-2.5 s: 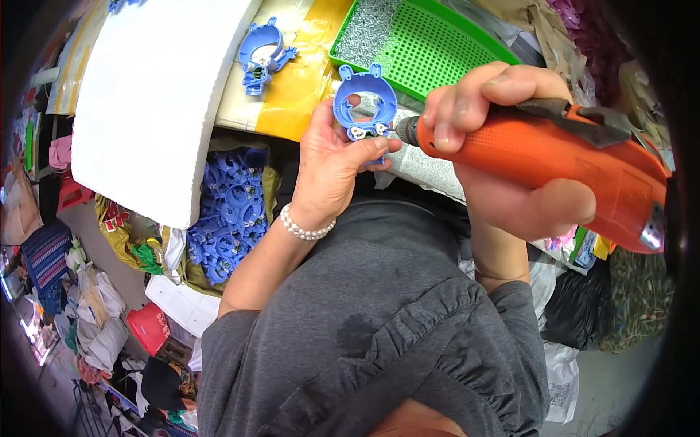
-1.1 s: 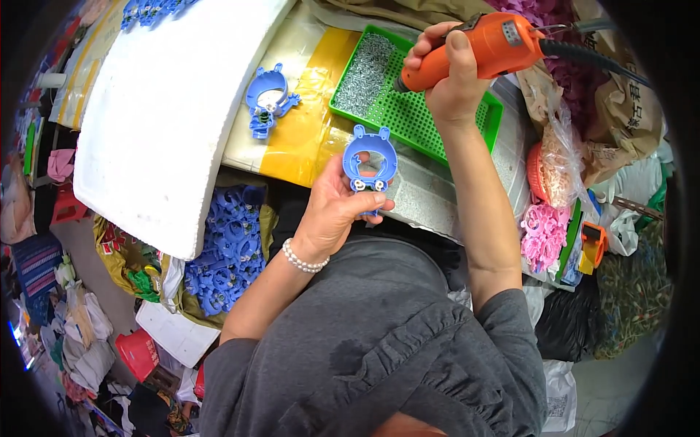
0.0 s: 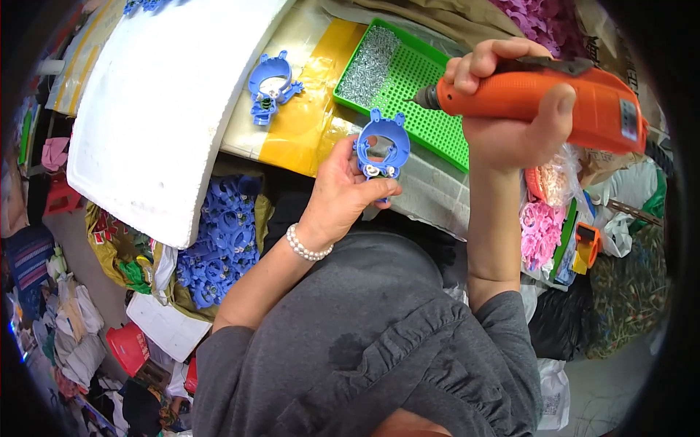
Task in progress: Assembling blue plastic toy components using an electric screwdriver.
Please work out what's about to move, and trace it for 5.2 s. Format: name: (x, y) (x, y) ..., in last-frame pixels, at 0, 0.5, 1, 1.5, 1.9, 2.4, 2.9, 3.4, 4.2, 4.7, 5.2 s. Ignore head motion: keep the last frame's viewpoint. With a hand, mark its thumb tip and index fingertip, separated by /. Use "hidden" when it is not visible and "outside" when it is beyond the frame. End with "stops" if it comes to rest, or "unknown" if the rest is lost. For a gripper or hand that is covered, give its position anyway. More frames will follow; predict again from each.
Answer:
orange electric screwdriver: (536, 101) (476, 45) (474, 48) (475, 45) (530, 95) (503, 204) (484, 199) (465, 217) (503, 165) (522, 133) (527, 111)
right hand: (571, 103)/(504, 43) (463, 22)/(443, 22) (460, 26)/(441, 25) (463, 24)/(442, 24) (574, 99)/(502, 42) (563, 275)/(486, 145) (532, 242)/(453, 139) (514, 278)/(437, 169) (534, 177)/(485, 114) (531, 141)/(494, 96) (530, 110)/(501, 83)

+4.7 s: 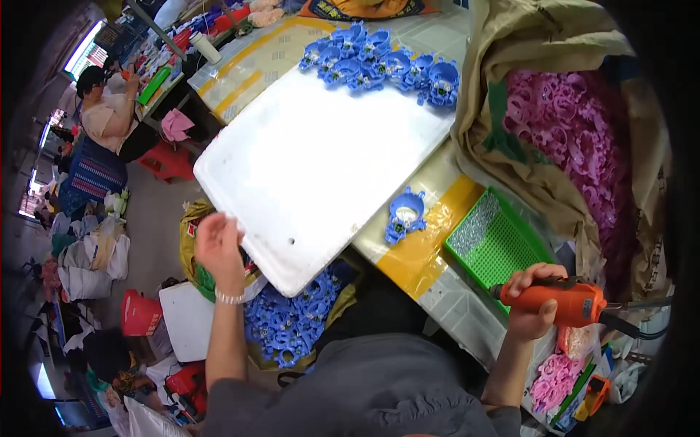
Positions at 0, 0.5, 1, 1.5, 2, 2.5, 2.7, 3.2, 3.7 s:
orange electric screwdriver: (552, 300) (563, 284) (565, 274) (560, 274) (559, 287) (558, 294) (557, 297) (552, 294) (554, 291)
blue plastic toy shell: hidden hidden hidden (347, 39) (343, 61) (362, 128) (365, 134) (362, 134) (362, 145)
left hand: (233, 220)/(226, 213) (345, 53)/(338, 47) (355, 52)/(345, 38) (350, 47)/(343, 41) (343, 71)/(345, 62) (351, 146)/(359, 132) (353, 142)/(357, 121) (356, 139)/(356, 128) (359, 160)/(358, 142)
right hand: (554, 307)/(545, 272) (563, 285)/(555, 260) (565, 275)/(556, 252) (556, 272)/(550, 252) (556, 287)/(550, 264) unknown

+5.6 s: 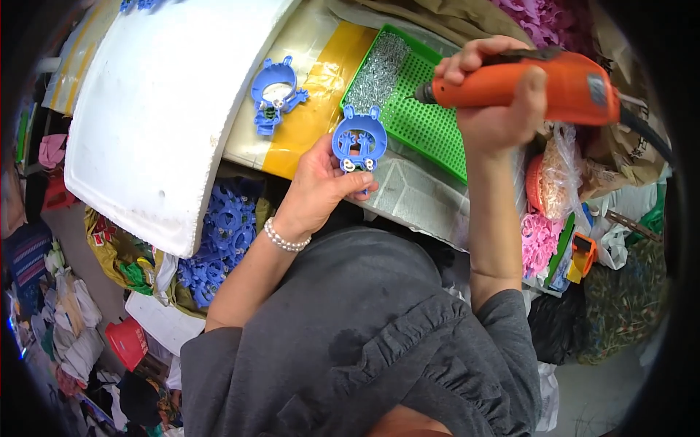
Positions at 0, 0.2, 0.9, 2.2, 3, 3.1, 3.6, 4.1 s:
orange electric screwdriver: (523, 87) (518, 162) (483, 180) (507, 95) (489, 71) (490, 71) (521, 106) (473, 206)
right hand: (547, 81)/(490, 42) (578, 202)/(500, 100) (515, 210)/(445, 126) (506, 86)/(474, 59) (480, 52)/(460, 41) (480, 52)/(460, 41) (547, 106)/(493, 56) (518, 260)/(448, 148)

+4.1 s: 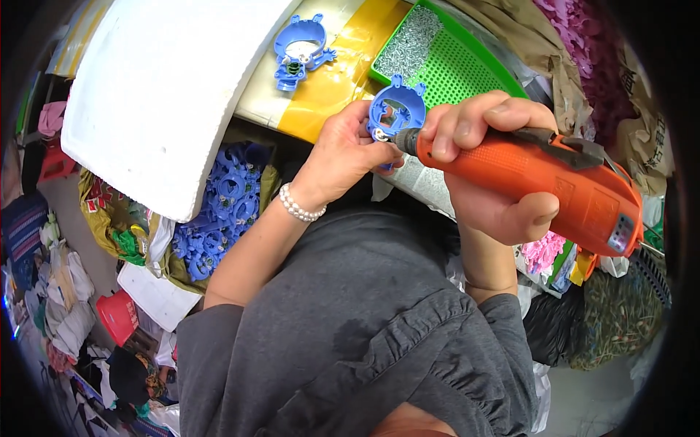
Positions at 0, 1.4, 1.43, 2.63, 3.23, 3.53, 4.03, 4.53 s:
orange electric screwdriver: (525, 175) (557, 202) (556, 200) (552, 150) (552, 141) (550, 142) (562, 146) (564, 100)
blue plastic toy shell: (395, 118) (338, 175) (323, 178) hidden hidden hidden hidden hidden
blue plastic toy shell: hidden hidden hidden hidden hidden hidden outside (328, 124)
left hand: (402, 149)/(398, 118) (344, 203)/(337, 165) (329, 206)/(320, 169) outside unknown
right hand: (564, 237)/(502, 112) (601, 259)/(577, 152) (599, 249)/(572, 146) (555, 165)/(523, 107) (549, 147)/(521, 104) (543, 143)/(517, 103) (563, 156)/(529, 102) (556, 90)/(528, 53)

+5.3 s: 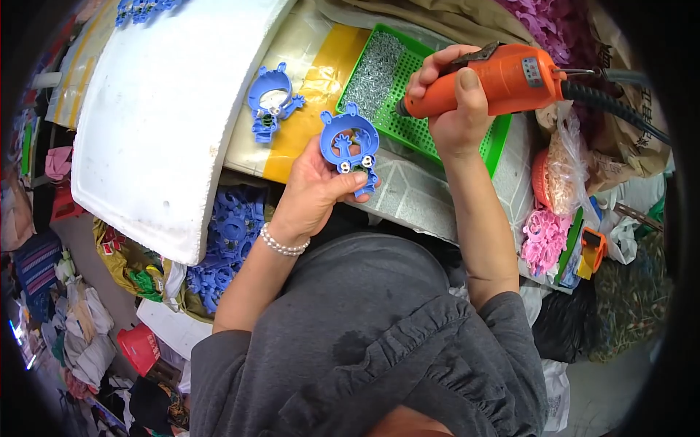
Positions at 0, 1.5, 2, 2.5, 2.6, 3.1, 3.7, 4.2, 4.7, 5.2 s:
orange electric screwdriver: (483, 84) (499, 178) (479, 172) (484, 195) (510, 168) (481, 90) (508, 111) (467, 196) (451, 191) (481, 208)
blue plastic toy shell: (350, 147) (355, 144) (356, 146) (352, 148) (348, 148) (354, 149) (359, 150) (365, 147) stops
right hand: (455, 72)/(446, 54) (553, 213)/(473, 116) (513, 181)/(441, 111) (513, 232)/(456, 138) (543, 192)/(482, 107) (474, 78)/(448, 56) (534, 115)/(481, 63) (527, 243)/(445, 134) (492, 218)/(421, 127) (550, 261)/(490, 148)

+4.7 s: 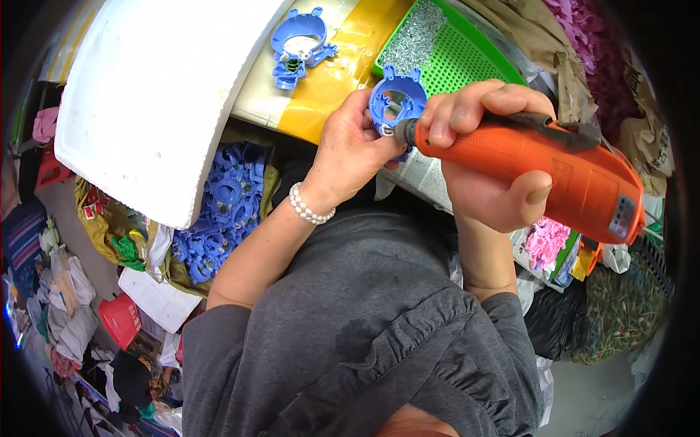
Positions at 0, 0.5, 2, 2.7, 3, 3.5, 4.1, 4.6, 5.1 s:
orange electric screwdriver: (525, 166) (540, 189) (565, 155) (568, 141) (570, 143) (573, 158) (569, 89) (539, 58) (537, 57)
blue plastic toy shell: hidden hidden hidden hidden hidden hidden (295, 134) (382, 126) (370, 120)
left hand: (408, 138)/(396, 106) (401, 142)/(387, 104) (98, 92)/(95, 88) unknown
right hand: (561, 201)/(498, 93) (593, 252)/(565, 132) (570, 164)/(540, 108) (569, 146)/(543, 104) (568, 143)/(543, 103) (572, 161)/(546, 112) (558, 68)/(545, 49) (530, 38)/(507, 21) (528, 38)/(503, 21)

